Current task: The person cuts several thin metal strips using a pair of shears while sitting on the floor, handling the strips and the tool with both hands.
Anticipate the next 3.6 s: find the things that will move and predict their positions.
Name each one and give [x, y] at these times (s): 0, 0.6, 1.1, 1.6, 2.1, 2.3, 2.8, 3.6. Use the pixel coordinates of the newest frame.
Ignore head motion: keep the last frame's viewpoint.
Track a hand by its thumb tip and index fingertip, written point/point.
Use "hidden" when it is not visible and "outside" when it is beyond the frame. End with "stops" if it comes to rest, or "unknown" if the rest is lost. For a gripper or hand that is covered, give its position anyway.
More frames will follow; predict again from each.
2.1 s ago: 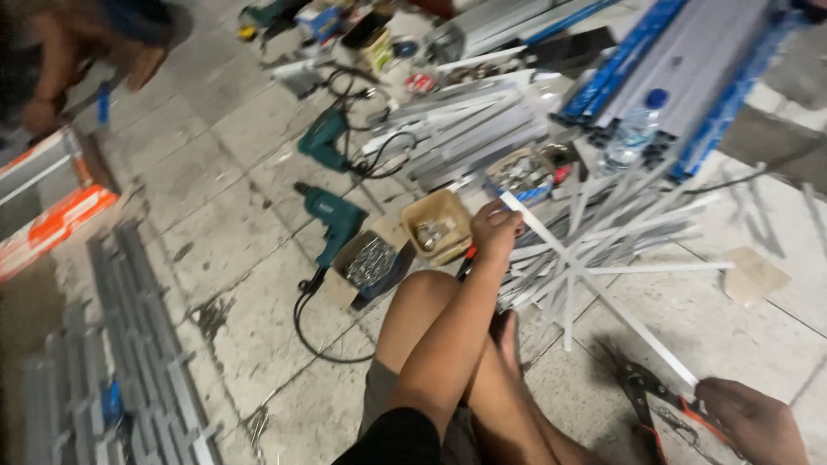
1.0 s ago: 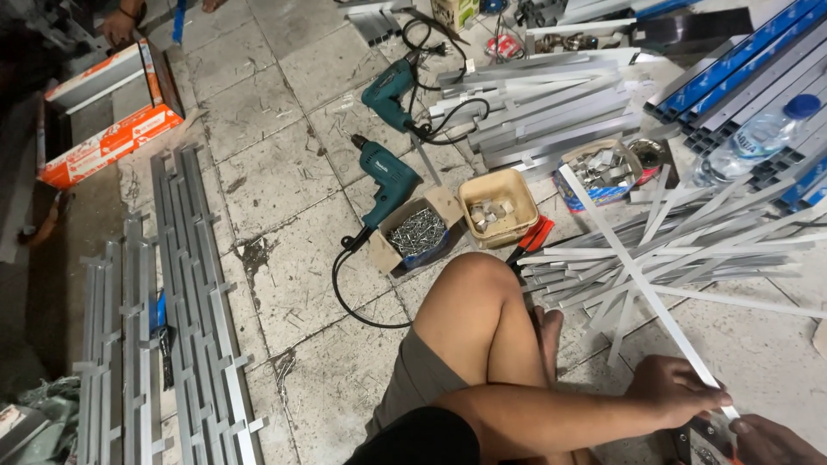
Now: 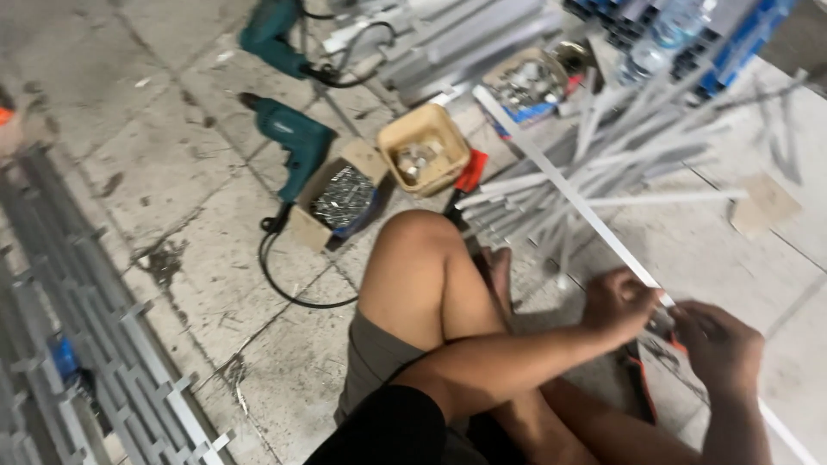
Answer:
metal shears with black and orange handles: [642, 351] [642, 351] [684, 326] [654, 311] [647, 305] [651, 300] [649, 297] [688, 308]
thin silver metal strip: [579, 204] [575, 150] [586, 128] [576, 134] [577, 147] [585, 140] [576, 146] [690, 141]
left hand: [661, 291]/[653, 297] [697, 244]/[687, 245] [690, 192]/[676, 197] [693, 213]/[681, 213] [687, 209]/[674, 212] [690, 217]/[677, 219] [689, 224]/[676, 225] [638, 236]/[633, 234]
right hand: [677, 314]/[680, 310] [653, 387]/[723, 319] [637, 368]/[648, 350] [605, 342]/[612, 326] [602, 341]/[610, 320] [603, 335]/[612, 318] [599, 326]/[609, 311] [636, 326]/[651, 332]

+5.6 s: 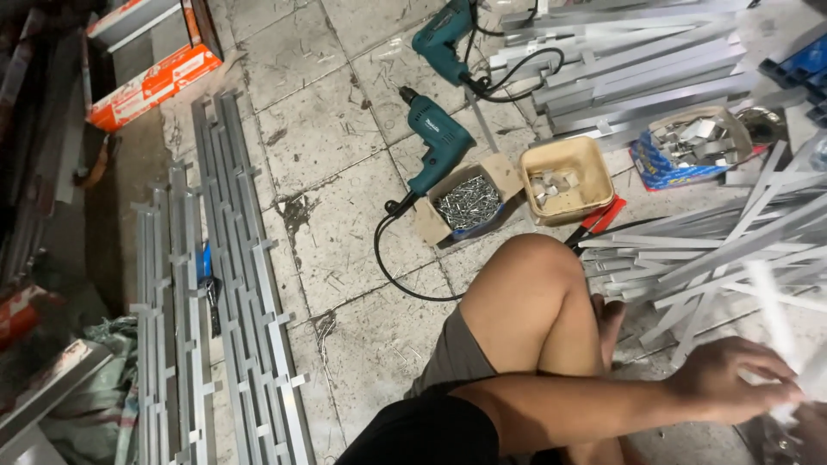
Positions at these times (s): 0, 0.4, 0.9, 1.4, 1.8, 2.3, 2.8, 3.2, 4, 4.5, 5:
thin silver metal strip: hidden [808, 153] [744, 242] [762, 234] [753, 231] [754, 252] [750, 255] [733, 260] [729, 262] stops
long thin silver metal strip: [773, 316] [751, 330] [753, 309] outside outside outside outside outside outside stops
left hand: [795, 391]/[795, 384] [752, 313]/[747, 303] [750, 314]/[748, 317] [808, 378]/[800, 370] [817, 385]/[810, 380] [792, 308]/[775, 293] [696, 168]/[697, 177] [688, 179]/[690, 181] [696, 183]/[679, 162] [684, 176]/[671, 161] [680, 185]/[645, 138]
right hand: [818, 385]/[806, 386] [768, 418]/[772, 411] [803, 415]/[806, 420] outside outside outside [825, 416]/[824, 410] [817, 424]/[816, 408] [801, 422]/[799, 409] [803, 419]/[806, 407] [811, 424]/[814, 408]

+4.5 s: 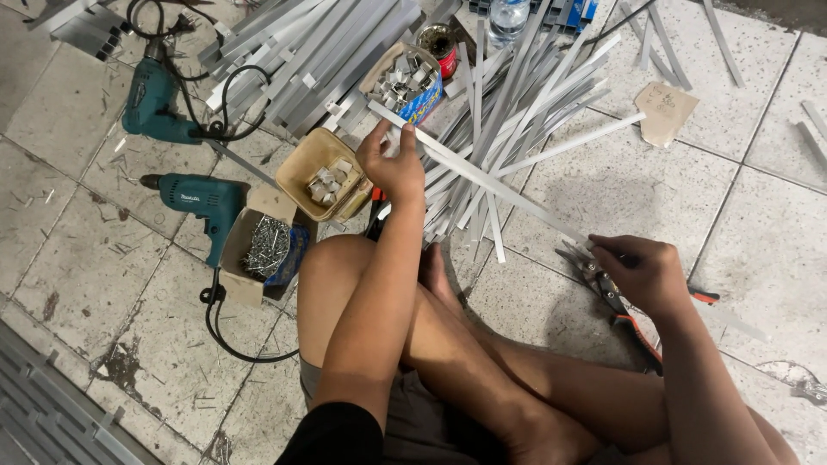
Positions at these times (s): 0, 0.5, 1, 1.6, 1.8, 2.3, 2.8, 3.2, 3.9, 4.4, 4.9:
thin silver metal strip: [479, 174] [481, 177] [494, 174] [489, 174] [488, 174] [492, 175] [493, 175] [496, 178] [511, 185] [515, 191] [521, 191]
long thin silver metal strip: [549, 217] [552, 218] [559, 215] [559, 219] [559, 219] [561, 218] [563, 217] [564, 219] [578, 227] [584, 231] [589, 232]
left hand: [408, 126]/[392, 120] [412, 134]/[362, 113] [411, 127]/[385, 110] [402, 118]/[381, 105] [402, 120]/[383, 106] [405, 122]/[386, 108] [404, 122]/[387, 106] [408, 125]/[392, 107] [410, 130]/[393, 116] [420, 130]/[399, 114] [423, 129]/[405, 113]
right hand: [597, 253]/[595, 242] [602, 253]/[597, 240] [615, 256]/[606, 239] [613, 254]/[604, 244] [611, 255]/[604, 242] [617, 255]/[607, 240] [617, 256]/[608, 240] [619, 256]/[611, 244] [643, 268]/[637, 255] [644, 275]/[637, 262] [647, 279]/[640, 265]

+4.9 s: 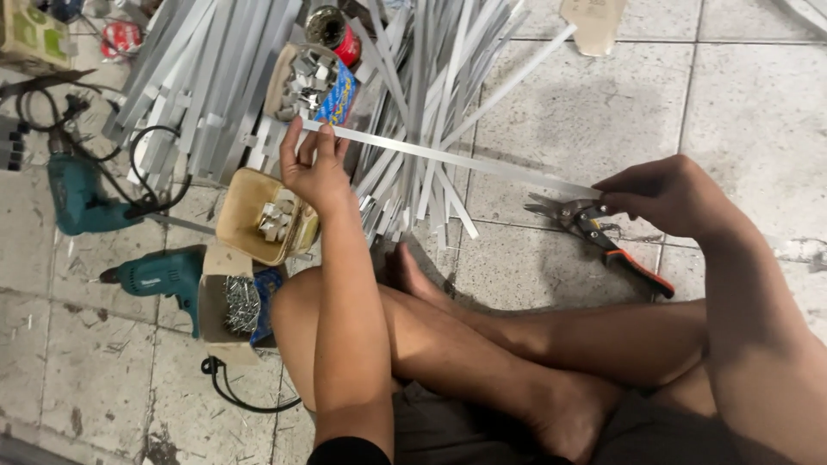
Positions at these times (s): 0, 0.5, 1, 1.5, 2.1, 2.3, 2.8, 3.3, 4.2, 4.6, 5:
thin silver metal strip: [450, 158] [451, 157] [448, 158] [443, 158] [443, 154] [443, 154] [444, 155] [440, 159] [443, 159] [434, 160] [415, 156]
long thin silver metal strip: [532, 177] [535, 179] [532, 180] [524, 179] [519, 174] [522, 174] [522, 175] [522, 180] [525, 180] [514, 180] [496, 176]
left hand: [326, 128]/[300, 119] [326, 125]/[299, 118] [323, 126]/[297, 116] [321, 125]/[290, 118] [318, 125]/[292, 120] [318, 124]/[293, 116] [318, 125]/[291, 118] [317, 127]/[289, 121] [317, 130]/[290, 124] [312, 129]/[279, 126] [539, 185]/[515, 174]

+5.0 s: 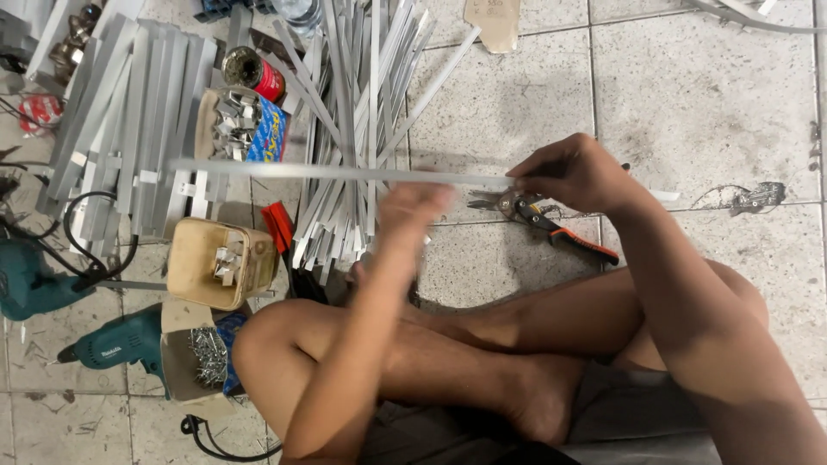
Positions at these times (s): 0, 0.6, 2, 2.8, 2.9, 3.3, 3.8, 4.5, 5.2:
metal shears with black and orange handles: [540, 221] [540, 221] [481, 209] [477, 218] [475, 221] [502, 214] [541, 192] [547, 205] [547, 205]
thin silver metal strip: [342, 173] [315, 182] [274, 211] [278, 200] [277, 198] [239, 124] [375, 122] [349, 118] [256, 120]
long thin silver metal strip: [424, 178] [385, 177] [345, 183] [354, 177] [349, 179] [261, 128] [345, 126] hidden hidden
short metal strip offcut: hidden hidden hidden hidden hidden [522, 71] [522, 71] [522, 71] [608, 90]
left hand: [461, 181]/[443, 173] [460, 176]/[454, 184] [412, 163]/[405, 160] [419, 162]/[409, 157] [421, 163]/[412, 157] [414, 159]/[410, 159] [370, 199]/[370, 197] [355, 197]/[353, 192] [343, 201]/[339, 191]
right hand: [520, 190]/[512, 177] [512, 174]/[496, 159] [481, 252]/[473, 215] [470, 253]/[469, 226] [470, 254]/[466, 226] [498, 245]/[511, 210] [549, 229]/[568, 169] [552, 198]/[575, 134] [610, 102]/[613, 91]

